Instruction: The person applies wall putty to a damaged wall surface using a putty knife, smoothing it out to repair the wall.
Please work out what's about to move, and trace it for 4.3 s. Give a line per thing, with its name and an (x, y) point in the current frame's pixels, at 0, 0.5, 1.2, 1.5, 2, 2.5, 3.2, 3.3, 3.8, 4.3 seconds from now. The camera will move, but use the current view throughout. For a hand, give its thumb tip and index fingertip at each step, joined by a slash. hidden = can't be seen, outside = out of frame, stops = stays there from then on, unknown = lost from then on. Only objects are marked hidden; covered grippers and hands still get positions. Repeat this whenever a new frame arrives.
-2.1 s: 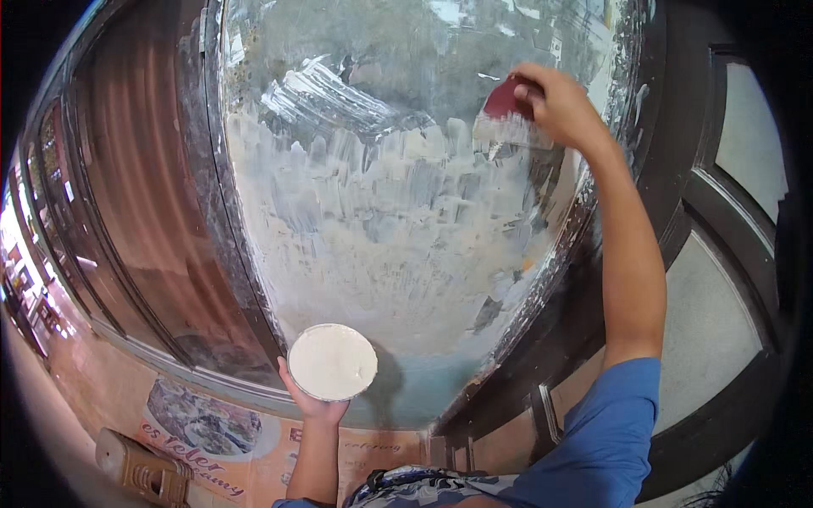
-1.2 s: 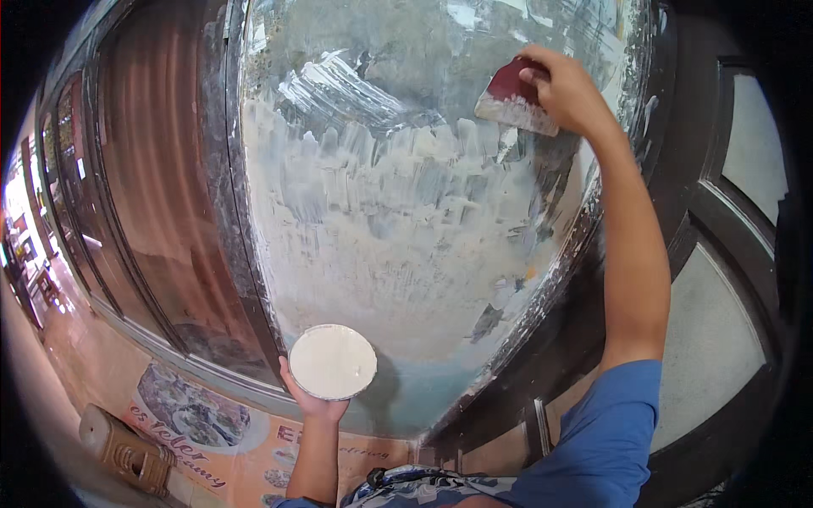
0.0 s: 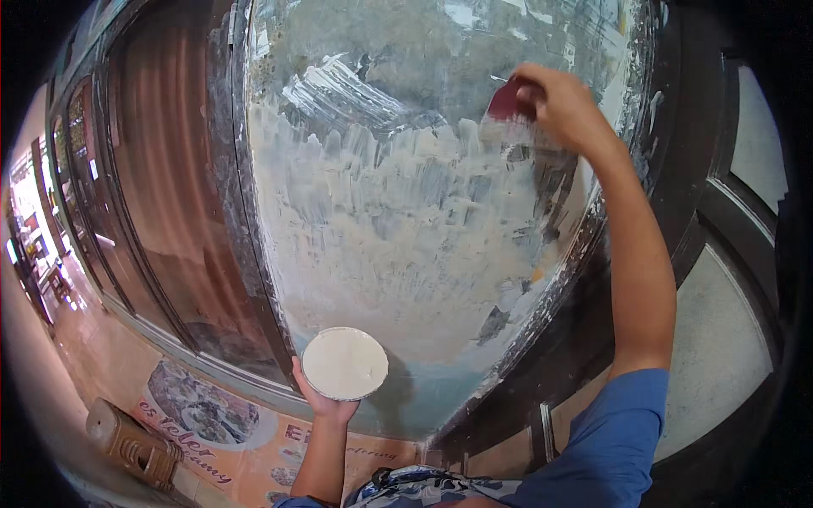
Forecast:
round tub of white putty: (346, 363) (346, 363) (340, 368) (342, 369) (340, 371) (324, 366) (291, 363) (284, 367) (276, 375) (285, 379)
red putty scraper: (518, 113) (525, 96) (513, 147) (535, 146) (423, 366) (417, 365) (346, 392) (342, 394) (333, 403) (352, 388)
left hand: (292, 359)/(329, 337) (291, 358)/(329, 335) (287, 362)/(324, 338) (286, 365)/(325, 342) (282, 365)/(326, 340) (269, 359)/(312, 335) (238, 353)/(284, 332) (234, 356)/(279, 335) (226, 364)/(269, 344) (237, 365)/(282, 346)
right hand: (527, 92)/(523, 79) (537, 74)/(532, 61) (525, 116)/(518, 107) (560, 131)/(557, 121) (434, 346)/(430, 343) (438, 344)/(430, 341) (369, 359)/(361, 365) (366, 363)/(357, 367) (359, 370)/(352, 379) (373, 368)/(364, 366)

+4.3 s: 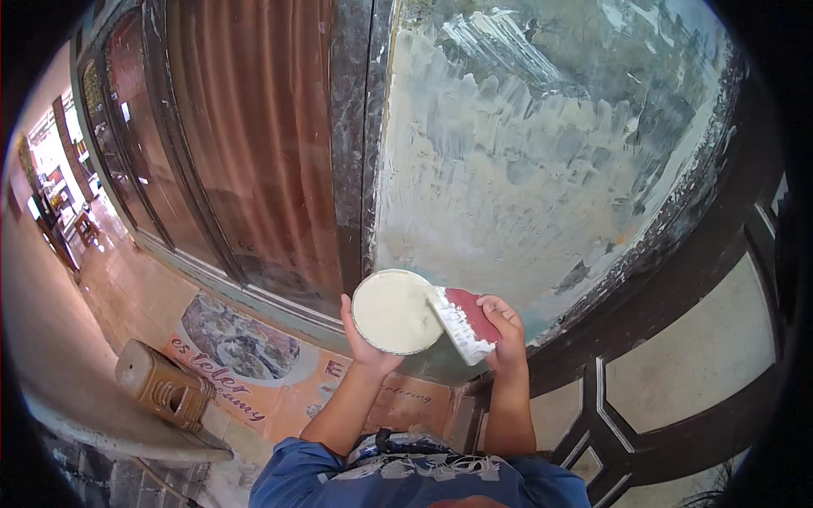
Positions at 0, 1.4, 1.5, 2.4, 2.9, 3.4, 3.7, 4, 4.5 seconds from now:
round tub of white putty: (396, 311) (416, 279) (415, 276) (426, 266) (426, 265) (426, 268) stops
red putty scraper: (465, 323) (658, 140) (656, 135) (657, 113) (662, 111) (664, 117) (664, 113) (650, 137) (652, 117)
left hand: (344, 297)/(394, 278) (359, 262)/(408, 246) (359, 260)/(406, 244) (370, 253)/(414, 235) stops
right hand: (489, 303)/(480, 301) (672, 130)/(673, 123) (670, 127)/(670, 119) (670, 96)/(669, 87) (675, 102)/(672, 91) (679, 107)/(677, 96) (681, 104)/(677, 93) (667, 126)/(662, 113) (669, 109)/(666, 98)

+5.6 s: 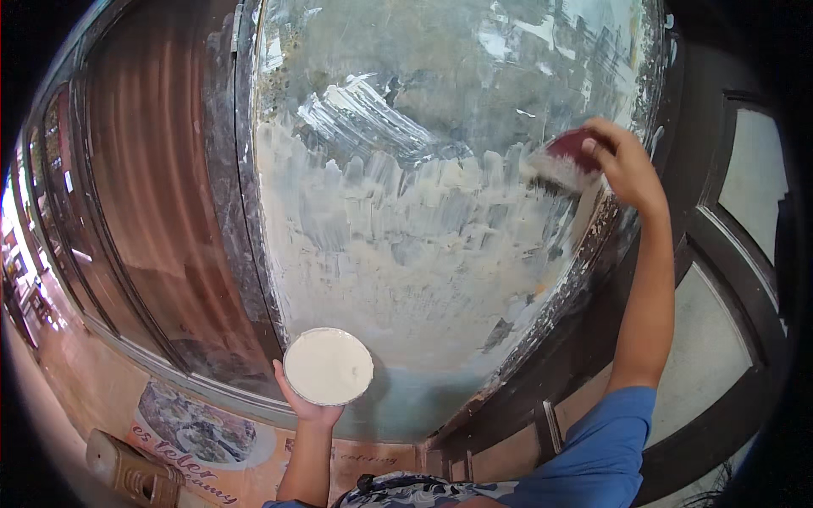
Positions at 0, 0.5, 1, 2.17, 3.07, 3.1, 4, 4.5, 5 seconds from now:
round tub of white putty: (329, 366) (327, 368) (323, 377) (301, 396) (304, 403) (304, 403) (291, 397) (309, 379) (322, 380)
red putty scraper: (567, 161) (555, 184) (479, 326) (363, 419) (367, 417) (367, 415) (458, 375) (571, 179) (565, 166)
left hand: (273, 362)/(312, 338) (272, 363)/(311, 340) (267, 374)/(307, 349) (249, 393)/(287, 369) (252, 398)/(291, 375) (253, 399)/(292, 375) (236, 395)/(270, 371) (254, 378)/(289, 353) (268, 383)/(302, 356)
right hand: (584, 148)/(581, 135) (579, 158)/(575, 147) (501, 297)/(505, 269) (394, 379)/(374, 395) (394, 378)/(374, 400) (395, 377)/(375, 398) (481, 354)/(471, 336) (594, 165)/(592, 154) (581, 148)/(580, 139)

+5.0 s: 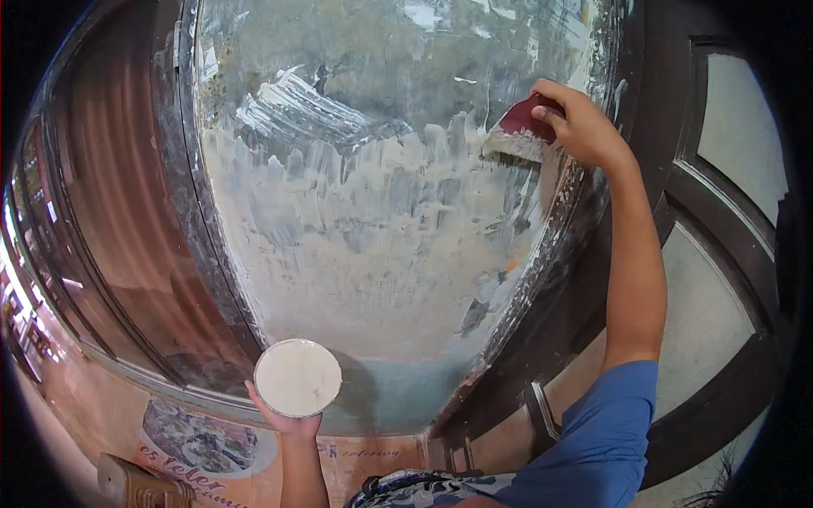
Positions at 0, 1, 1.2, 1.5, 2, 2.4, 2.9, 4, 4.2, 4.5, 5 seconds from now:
round tub of white putty: (299, 377) (302, 391) (301, 395) (305, 393) (305, 394) (304, 394) (304, 395) (308, 388) stops
red putty scraper: (522, 132) (518, 120) (515, 143) (532, 111) (524, 138) (529, 125) (516, 154) (505, 147) (522, 108) (509, 125) (514, 119)
left hand: (246, 384)/(277, 354) (252, 404)/(276, 371) stops
right hand: (538, 111)/(536, 102) (532, 102)/(527, 92) (528, 121)/(524, 112) (543, 98)/(537, 88) (536, 124)/(533, 114) (545, 115)/(537, 104) (528, 138)/(525, 129) (519, 127)/(512, 118) (537, 94)/(536, 83) (521, 102)/(521, 94) (531, 100)/(526, 89)

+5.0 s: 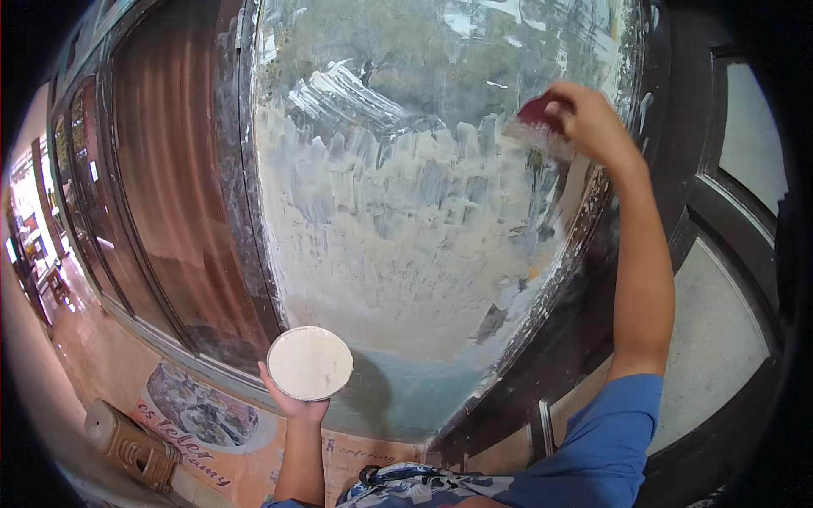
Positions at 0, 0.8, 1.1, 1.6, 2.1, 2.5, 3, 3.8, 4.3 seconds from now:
round tub of white putty: (310, 363) (316, 382) (308, 377) (258, 340) (244, 358) (244, 364) (252, 367) (253, 360) (297, 347)
red putty scraper: (541, 126) (402, 369) (389, 368) (293, 350) (271, 382) (311, 351) (345, 361) (372, 340) (569, 164)
left hand: (260, 365)/(291, 339) (265, 381)/(300, 356) (256, 371)/(294, 348) (207, 332)/(254, 309) (197, 341)/(242, 325) (196, 347)/(241, 331) (203, 347)/(248, 333) (203, 344)/(242, 329) (242, 329)/(287, 314)
right hand: (557, 107)/(553, 97) (410, 350)/(403, 353) (405, 354)/(398, 356) (327, 313)/(304, 329) (295, 344)/(280, 364) (328, 348)/(307, 356) (349, 356)/(334, 339) (394, 338)/(389, 332) (587, 157)/(581, 146)

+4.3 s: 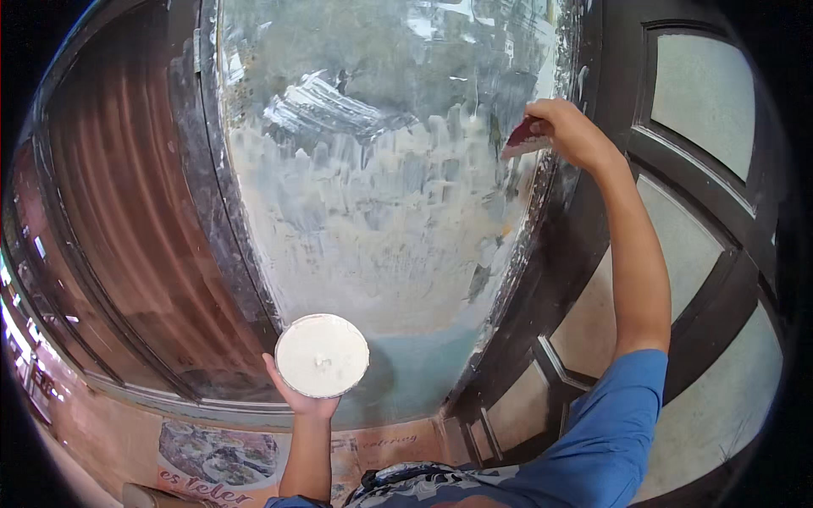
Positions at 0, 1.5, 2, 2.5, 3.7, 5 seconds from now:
round tub of white putty: (323, 356) (351, 355) (351, 362) stops
red putty scraper: (526, 137) (511, 89) (515, 79) (510, 82) (510, 136) (517, 99)
left hand: (265, 357)/(303, 327) (301, 367)/(330, 334) (301, 376)/(325, 342) (299, 379)/(324, 346) (292, 381)/(318, 348) (298, 380)/(323, 347)
right hand: (540, 130)/(534, 121) (516, 74)/(507, 67) (519, 63)/(516, 57) (517, 69)/(515, 63) (516, 116)/(515, 109) (526, 86)/(528, 80)

